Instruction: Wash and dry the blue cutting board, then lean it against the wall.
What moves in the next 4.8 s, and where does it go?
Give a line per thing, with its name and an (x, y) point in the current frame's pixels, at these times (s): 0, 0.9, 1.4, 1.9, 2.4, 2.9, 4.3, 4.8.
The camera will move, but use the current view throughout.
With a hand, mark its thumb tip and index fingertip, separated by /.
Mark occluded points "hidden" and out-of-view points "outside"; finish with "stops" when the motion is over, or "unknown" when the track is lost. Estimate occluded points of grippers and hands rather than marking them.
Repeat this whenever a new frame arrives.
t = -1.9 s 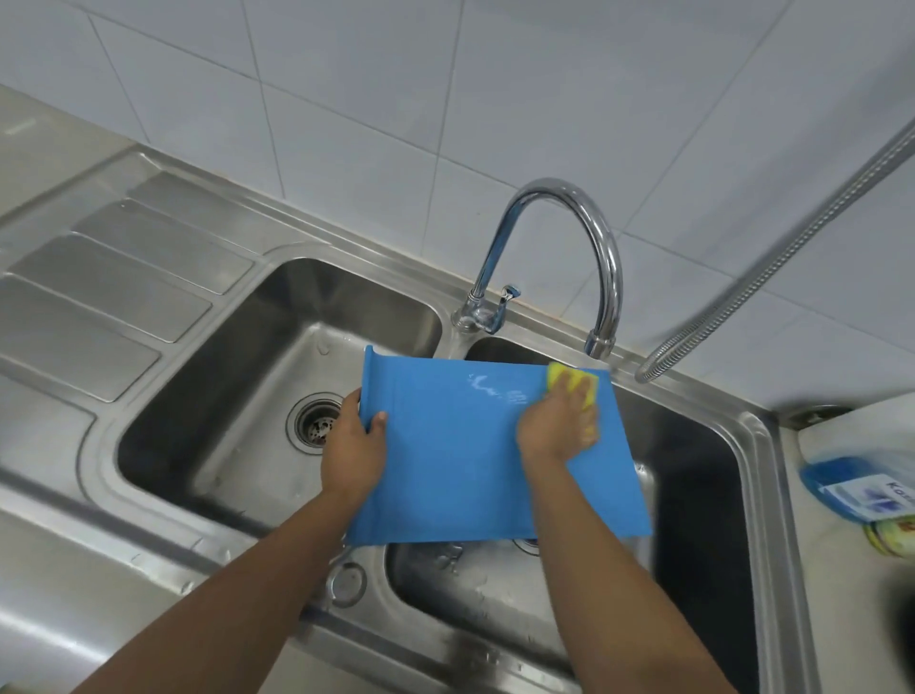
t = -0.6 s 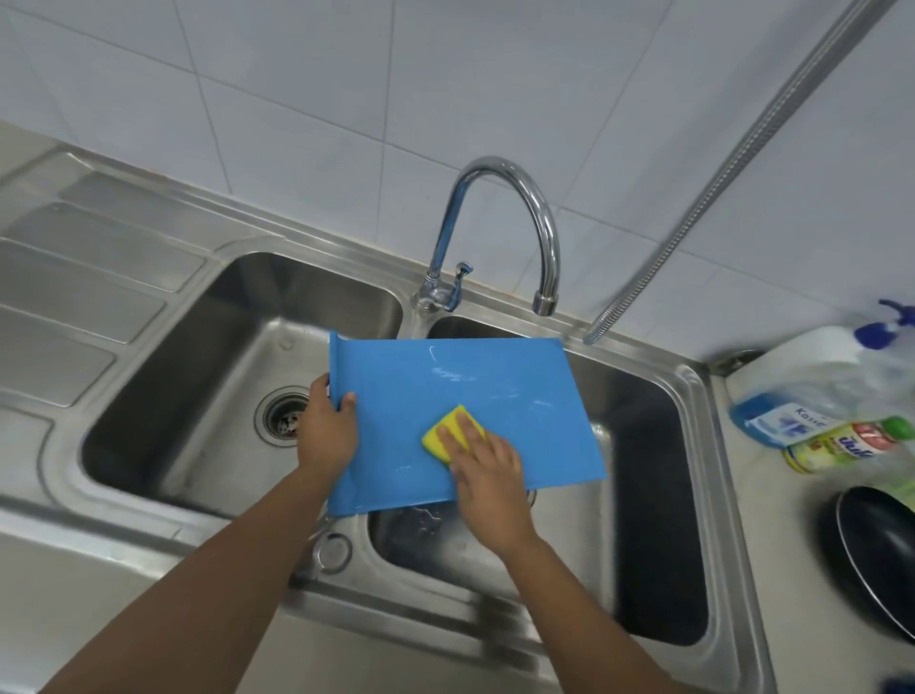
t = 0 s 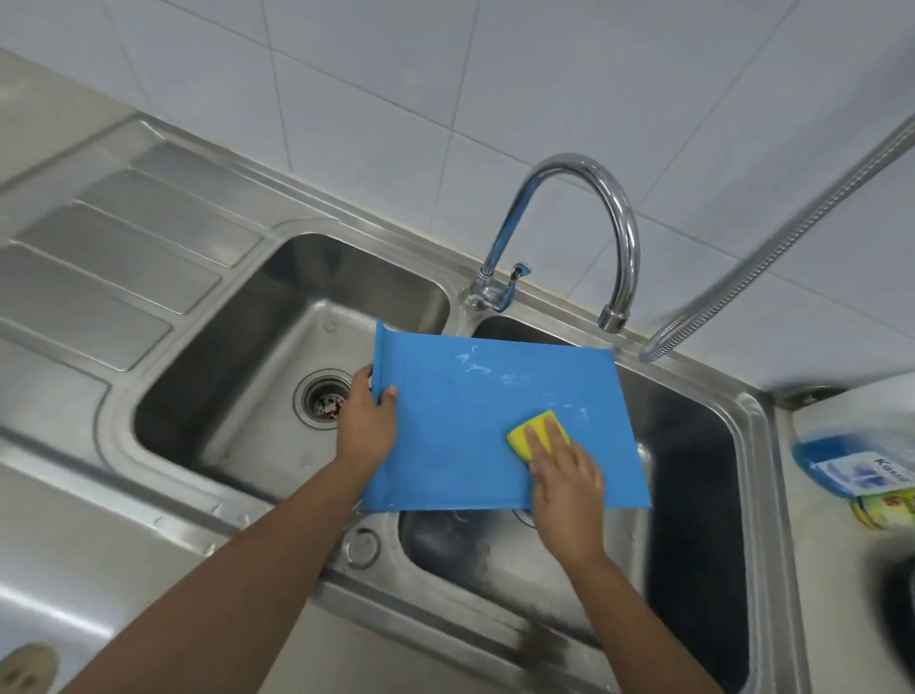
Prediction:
blue cutting board: (500, 422) (511, 438) (565, 465) (564, 466) (518, 456) (468, 438) (557, 453) (616, 480)
yellow sponge: (539, 438) (579, 458) (801, 479) (793, 467) (797, 484) stops
chrome faucet lever: (516, 276) (516, 276) (516, 276) (516, 276) (516, 276) (519, 276) (521, 297) (521, 297)
left hand: (390, 384)/(376, 364) (401, 379)/(401, 417) (459, 413)/(451, 445) (463, 425)/(458, 460) (403, 416)/(398, 444) (361, 380)/(359, 415) (445, 387)/(443, 422) (482, 428)/(489, 449)
right hand: (541, 470)/(532, 434) (576, 489)/(567, 456) (794, 499)/(797, 472) (766, 476)/(785, 461) (698, 446)/(713, 428) (500, 304)/(548, 269) (684, 485)/(688, 481) (761, 512)/(765, 504)

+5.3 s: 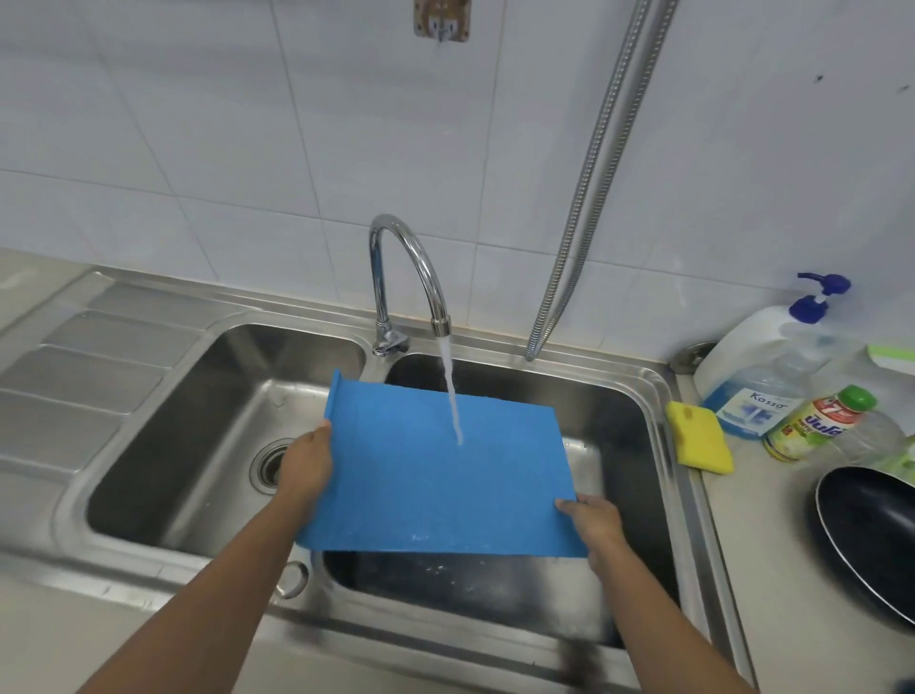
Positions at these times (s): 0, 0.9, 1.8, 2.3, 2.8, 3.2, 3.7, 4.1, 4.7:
blue cutting board: (446, 472) (425, 465) (383, 464) (381, 465) (407, 465) (451, 464) (507, 514) (566, 546) (568, 563)
dark blue cloth: outside outside outside outside outside outside outside outside (836, 659)
left hand: (321, 420)/(335, 445) (298, 422)/(318, 453) (263, 423)/(285, 450) (263, 425)/(284, 452) (279, 410)/(299, 432) (314, 420)/(337, 443) (369, 456)/(377, 475) (427, 489)/(430, 512) (435, 496)/(439, 520)
right hand: (557, 507)/(554, 503) (551, 485)/(543, 489) (387, 348)/(381, 338) (415, 336)/(426, 324) (524, 477)/(515, 477) (574, 469)/(561, 469) (662, 512)/(663, 492) outside outside/(914, 691)

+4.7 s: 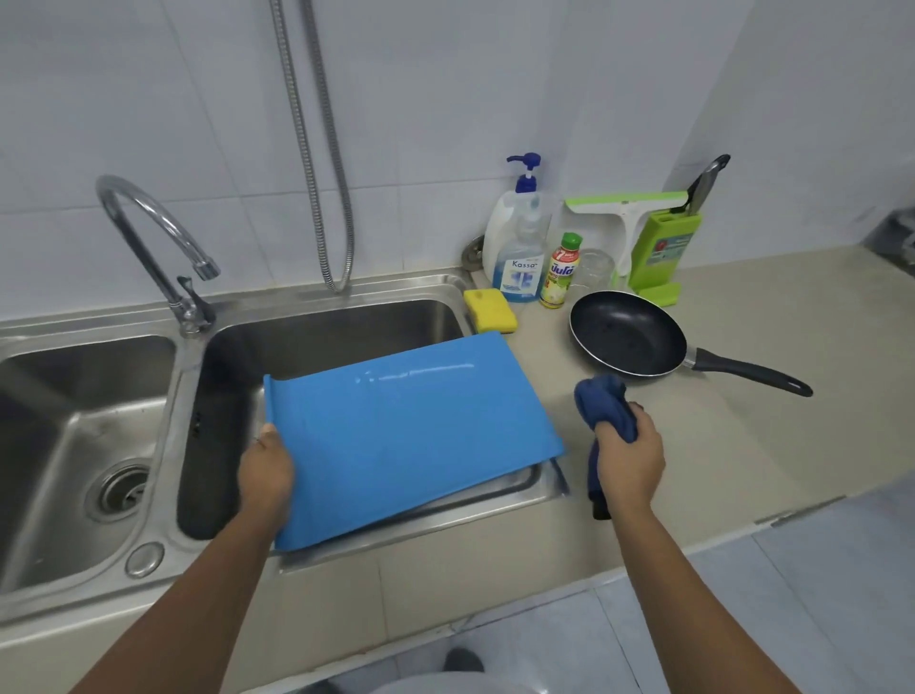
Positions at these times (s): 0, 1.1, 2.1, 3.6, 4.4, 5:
blue cutting board: (405, 435) (187, 460) (162, 458) (180, 446) (189, 451) (173, 443)
dark blue cloth: (606, 422) (138, 519) (154, 477) (107, 526) (100, 489) (309, 368)
left hand: (263, 423)/(284, 449) outside/(51, 477) outside/(18, 483) (14, 430)/(54, 455) (3, 446)/(50, 465) outside/(40, 467)
right hand: (609, 425)/(619, 404) (47, 549)/(92, 491) (89, 491)/(117, 455) (42, 550)/(43, 519) (25, 513)/(46, 469) (261, 364)/(286, 346)

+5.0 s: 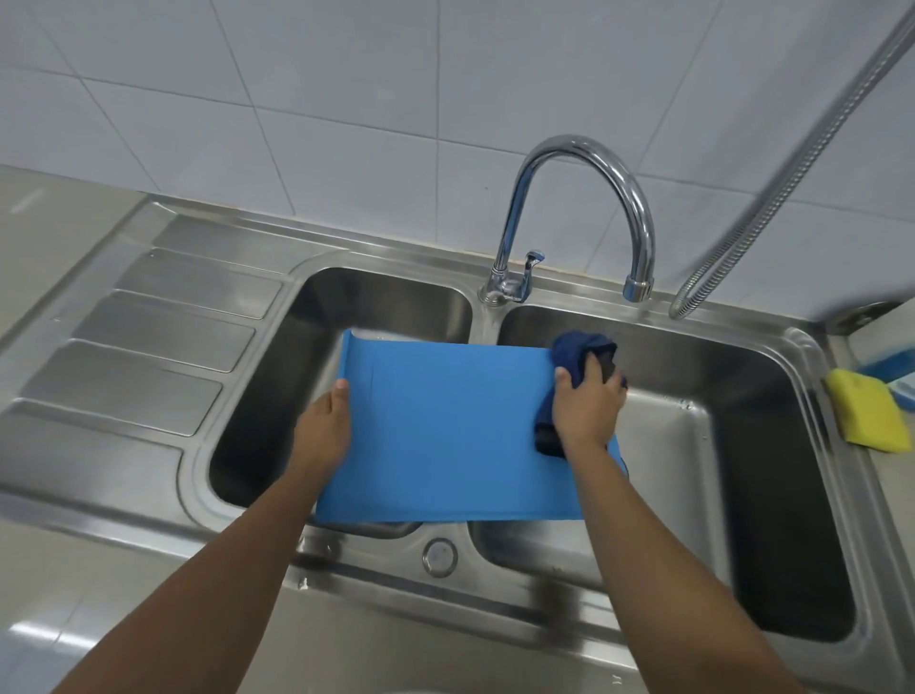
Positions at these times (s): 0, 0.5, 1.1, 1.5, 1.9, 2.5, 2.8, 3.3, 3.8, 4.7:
blue cutting board: (469, 429) (472, 442) (474, 443) (468, 446) (480, 446) (479, 443) (473, 445) (482, 446) (482, 447) (531, 405)
dark blue cloth: (579, 375) (462, 377) (452, 455) (597, 426) (431, 478) (391, 452) (561, 463) (398, 436) (610, 395) (474, 465)
left hand: (340, 376)/(353, 402) (330, 396)/(344, 428) (338, 388)/(345, 415) (335, 395)/(348, 423) (333, 391)/(355, 411) (332, 391)/(353, 413) (342, 396)/(357, 426) (330, 393)/(349, 404) (352, 401)/(361, 428) (381, 399)/(398, 417)
right hand: (563, 371)/(588, 356) (449, 385)/(459, 354) (432, 484)/(442, 438) (587, 440)/(601, 407) (424, 514)/(417, 469) (380, 484)/(372, 446) (571, 491)/(564, 455) (385, 473)/(385, 432) (604, 401)/(613, 380) (518, 491)/(499, 465)

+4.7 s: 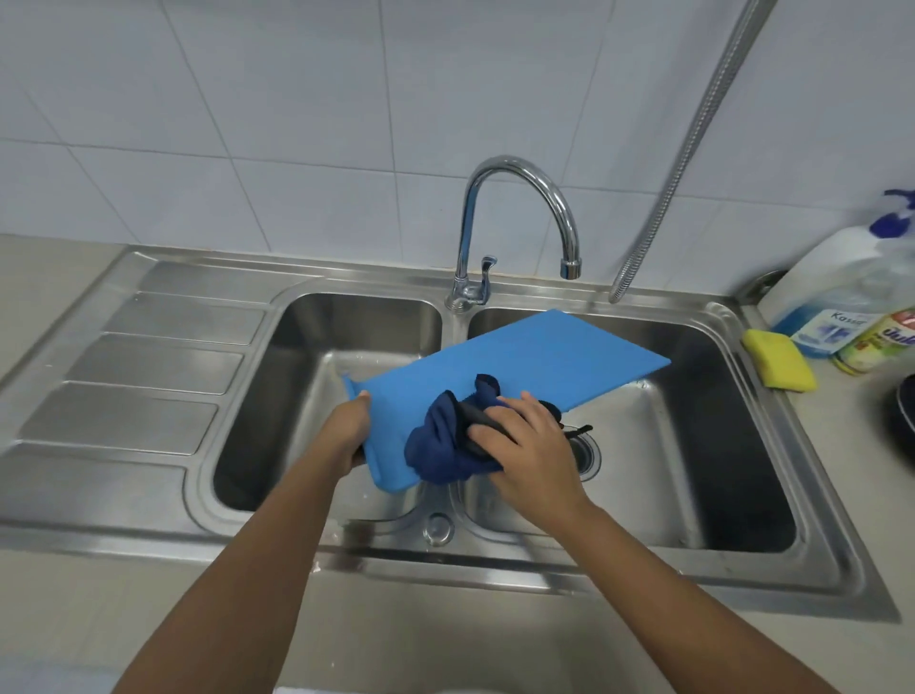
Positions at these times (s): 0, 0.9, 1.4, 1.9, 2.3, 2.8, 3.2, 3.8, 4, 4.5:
blue cutting board: (500, 379) (574, 378) (603, 435) (499, 506) (435, 480) (429, 460) (427, 459) (438, 457) stops
dark blue cloth: (457, 432) (608, 373) (687, 364) (491, 452) (393, 500) (331, 474) (343, 402) (389, 548) (417, 466) (384, 490)
left hand: (370, 394)/(386, 411) (569, 388)/(532, 313) (614, 339)/(566, 332) (395, 404)/(376, 405) (330, 424)/(329, 435) (287, 406)/(326, 427) (289, 409)/(328, 417) (304, 408)/(338, 419) (312, 400)/(345, 412) (297, 398)/(316, 427)
right hand: (498, 451)/(478, 426) (615, 393)/(611, 349) (680, 395)/(712, 332) (506, 492)/(509, 410) (361, 562)/(375, 496) (326, 500)/(303, 451) (352, 422)/(314, 384) (412, 584)/(385, 601) (436, 484)/(397, 490) (399, 530)/(380, 479)

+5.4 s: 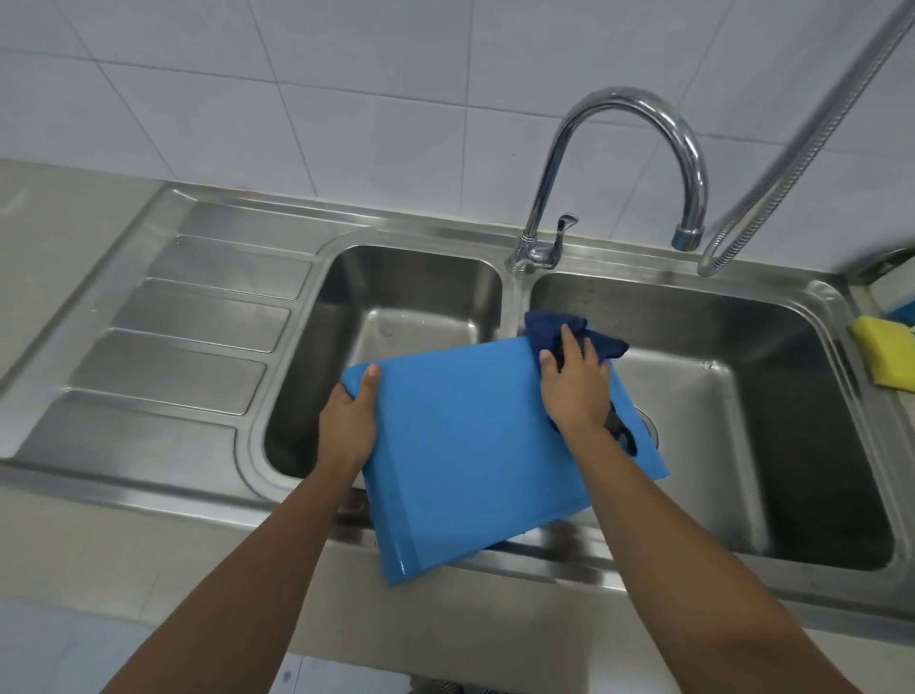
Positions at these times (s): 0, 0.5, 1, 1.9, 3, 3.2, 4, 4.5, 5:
blue cutting board: (493, 451) (487, 447) (500, 446) (495, 447) (633, 457) (721, 482) outside outside outside
dark blue cloth: (569, 348) (571, 330) (424, 416) (538, 439) (784, 479) outside outside stops
left hand: (372, 365)/(374, 390) (346, 366)/(365, 377) (346, 366)/(378, 389) (349, 366)/(374, 381) (543, 344)/(545, 346) (623, 357)/(617, 360) (859, 369)/(825, 364) outside outside
right hand: (549, 353)/(570, 328) (561, 346)/(571, 320) (405, 449)/(410, 404) (527, 473)/(546, 431) (767, 522)/(795, 474) outside outside outside unknown

